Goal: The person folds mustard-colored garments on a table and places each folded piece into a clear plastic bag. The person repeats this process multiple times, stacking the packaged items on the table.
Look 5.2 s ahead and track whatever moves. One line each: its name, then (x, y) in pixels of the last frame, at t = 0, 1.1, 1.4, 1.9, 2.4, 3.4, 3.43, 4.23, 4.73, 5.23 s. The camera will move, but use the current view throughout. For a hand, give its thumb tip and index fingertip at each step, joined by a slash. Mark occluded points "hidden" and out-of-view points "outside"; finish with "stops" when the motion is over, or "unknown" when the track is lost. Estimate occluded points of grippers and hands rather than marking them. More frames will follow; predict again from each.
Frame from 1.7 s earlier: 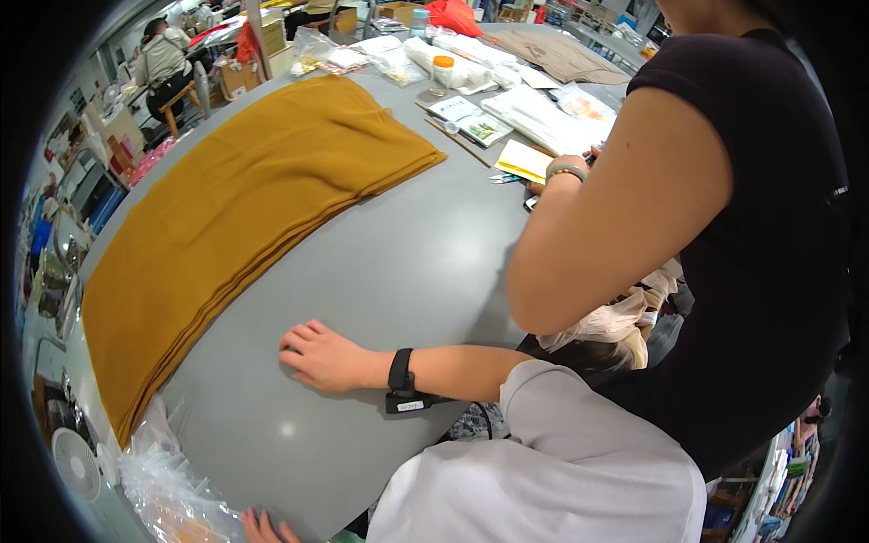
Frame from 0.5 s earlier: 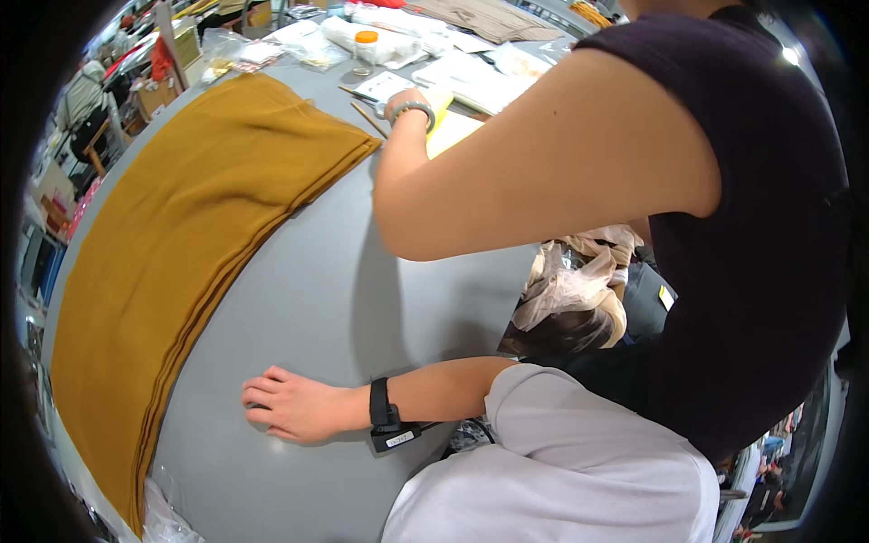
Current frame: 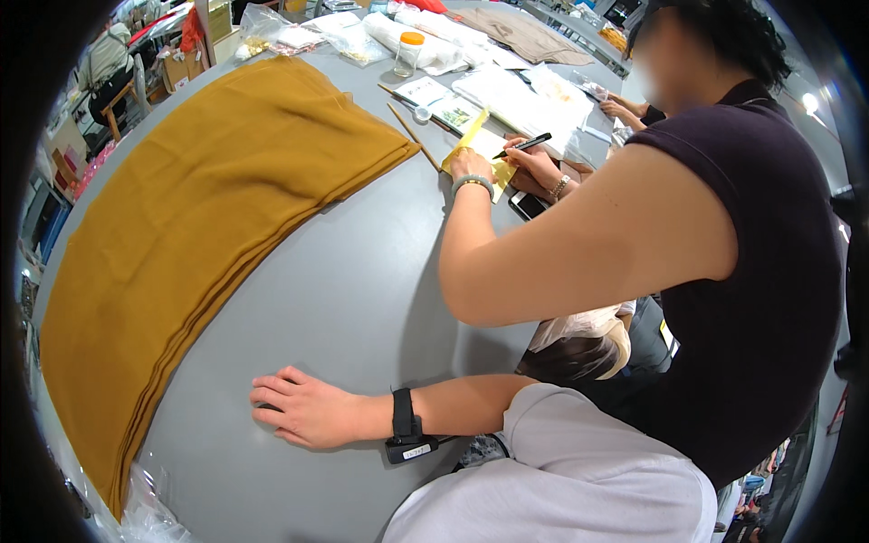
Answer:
right hand: (278, 434)/(263, 415) (275, 433)/(262, 413) (274, 435)/(263, 413) (276, 435)/(265, 414) (246, 275)/(235, 285) (242, 291)/(238, 298) (242, 293)/(237, 299) (236, 303)/(233, 308) (241, 294)/(235, 300) (240, 303)/(235, 305)

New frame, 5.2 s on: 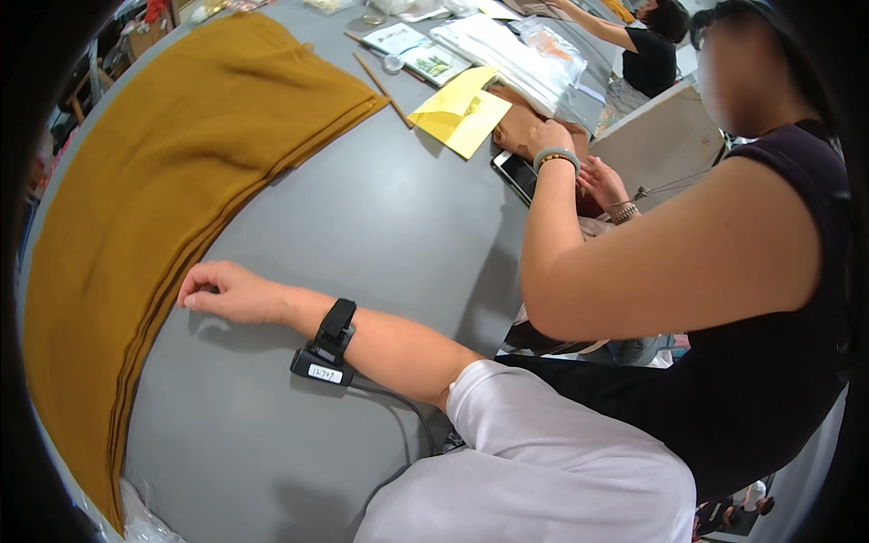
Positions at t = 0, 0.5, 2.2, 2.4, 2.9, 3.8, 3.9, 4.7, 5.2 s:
left hand: outside outside outside/(254, 536) outside/(251, 537) outside/(252, 540) outside/(251, 540) outside/(251, 541) outside outside
right hand: (186, 305)/(183, 306) (181, 313)/(181, 314) (360, 2)/(329, 10) (319, 40)/(292, 49) (333, 73)/(308, 82) (332, 93)/(312, 102) (327, 110)/(309, 120) (310, 160)/(306, 168) (343, 156)/(334, 161)

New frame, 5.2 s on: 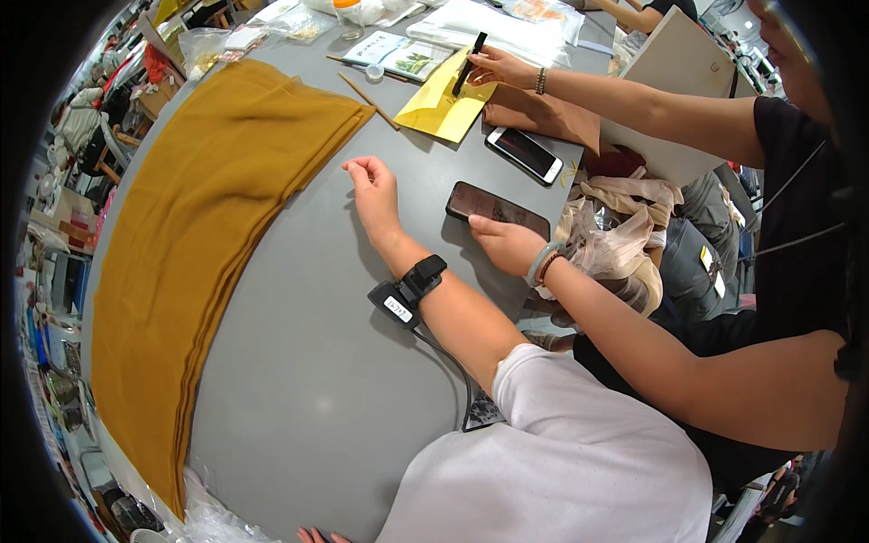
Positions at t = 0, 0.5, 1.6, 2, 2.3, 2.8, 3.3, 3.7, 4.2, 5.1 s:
mustard-colored garment: (187, 217) (187, 217) (187, 217) (187, 217) (187, 217) (161, 263) (160, 255) (216, 320) (267, 380) (217, 345)
left hand: (334, 533)/(309, 528) (316, 517)/(296, 506) (400, 342)/(396, 310) (319, 420)/(308, 401) (299, 479)/(285, 468) (263, 451)/(258, 441) (169, 356)/(184, 345) (153, 504)/(155, 491) (158, 442)/(150, 434) (310, 199)/(306, 199)
right hand: (350, 164)/(344, 170) (374, 139)/(365, 143) (342, 123)/(332, 129) (313, 188)/(314, 196) (313, 192)/(316, 195) (293, 184)/(287, 178) (276, 139)/(275, 145) (301, 389)/(315, 382) (333, 178)/(348, 166) (347, 179)/(333, 183)

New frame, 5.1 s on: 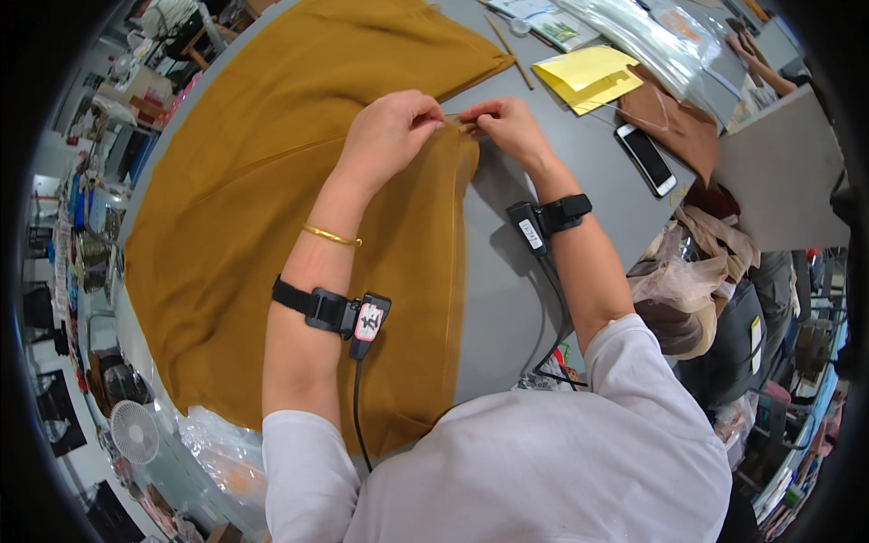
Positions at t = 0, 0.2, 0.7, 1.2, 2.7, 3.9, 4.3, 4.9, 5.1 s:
mustard-colored garment: (292, 238) (295, 224) (309, 308) (301, 336) (317, 356) (187, 327) (122, 473) (300, 433) (292, 462)
left hand: (437, 123)/(432, 122) (457, 127)/(450, 124) (280, 213)/(288, 184) (283, 221)/(284, 217) (215, 451)/(202, 448) unknown
right hand: (474, 117)/(457, 117) (462, 122)/(452, 122) (592, 208)/(590, 209) (658, 209)/(654, 199) (359, 93)/(328, 97) (72, 115)/(66, 120) (140, 73)/(141, 79) (363, 166)/(331, 133) (456, 432)/(415, 416)

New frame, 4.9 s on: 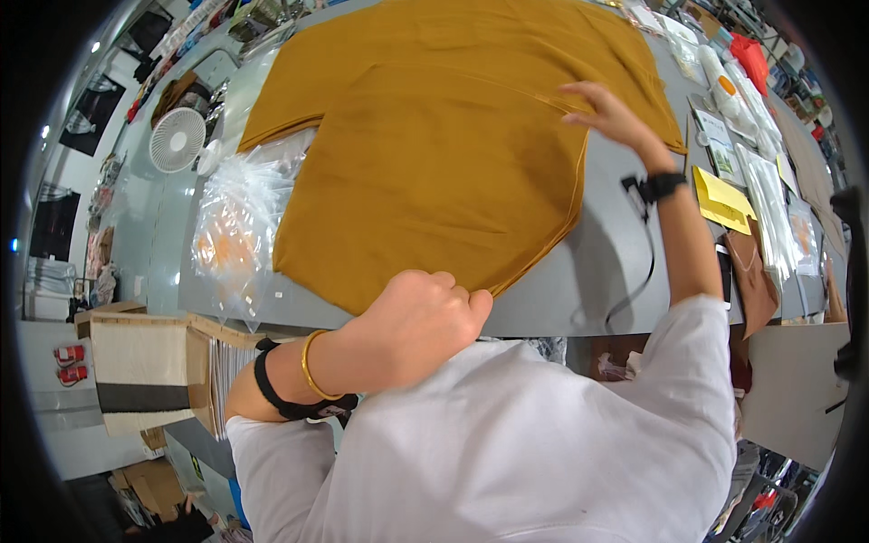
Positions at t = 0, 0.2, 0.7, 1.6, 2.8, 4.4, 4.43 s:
mustard-colored garment: (428, 183) (392, 190) (366, 203) (457, 238) (462, 181) (454, 205) (453, 207)
left hand: (453, 324)/(446, 322) (487, 309)/(473, 303) (340, 266)/(347, 242) (304, 348)/(305, 338) (307, 176)/(308, 184) (441, 272)/(443, 234) (425, 266)/(424, 234)
right hand: (563, 120)/(558, 86) (489, 323)/(475, 282) (575, 287)/(569, 281) (651, 329)/(659, 326) (578, 141)/(592, 152) (541, 217)/(533, 162) (536, 212)/(526, 158)

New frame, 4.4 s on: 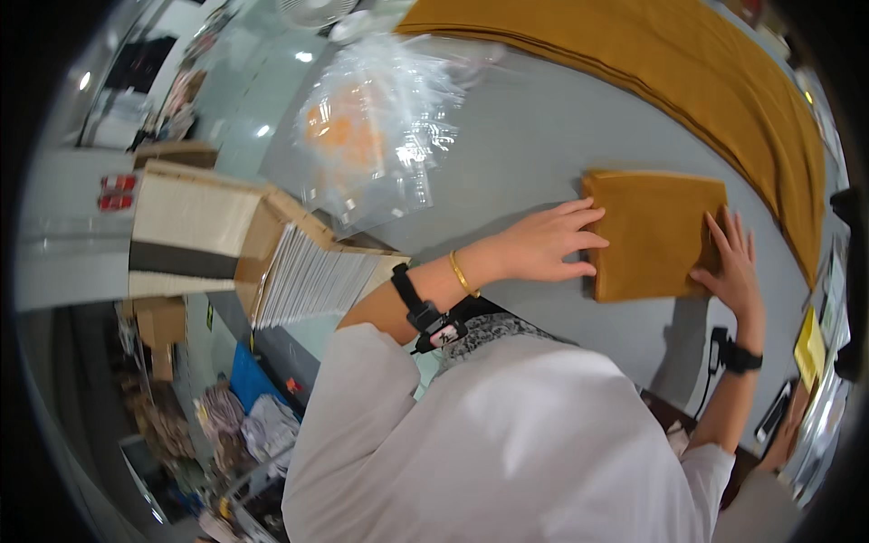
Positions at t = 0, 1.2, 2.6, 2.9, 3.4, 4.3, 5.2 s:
mustard-colored garment: (654, 235) (709, 236) (653, 221) (640, 233) (635, 254) (602, 168) (583, 169)
clear plastic zip bag: hidden (549, 117) (599, 102) (582, 123) (612, 178) (607, 170) (591, 173)
left hand: (578, 260)/(590, 226) (558, 174)/(557, 176) (600, 167)/(608, 143) (593, 198)/(595, 169) (592, 212)/(630, 194) (603, 314)/(616, 253) (572, 254)/(604, 191)
right hand: (690, 262)/(708, 209) (574, 202)/(581, 182) (667, 199)/(693, 178) (607, 229)/(621, 200) (611, 253)/(623, 226) (578, 212)/(565, 177) (617, 238)/(611, 197)

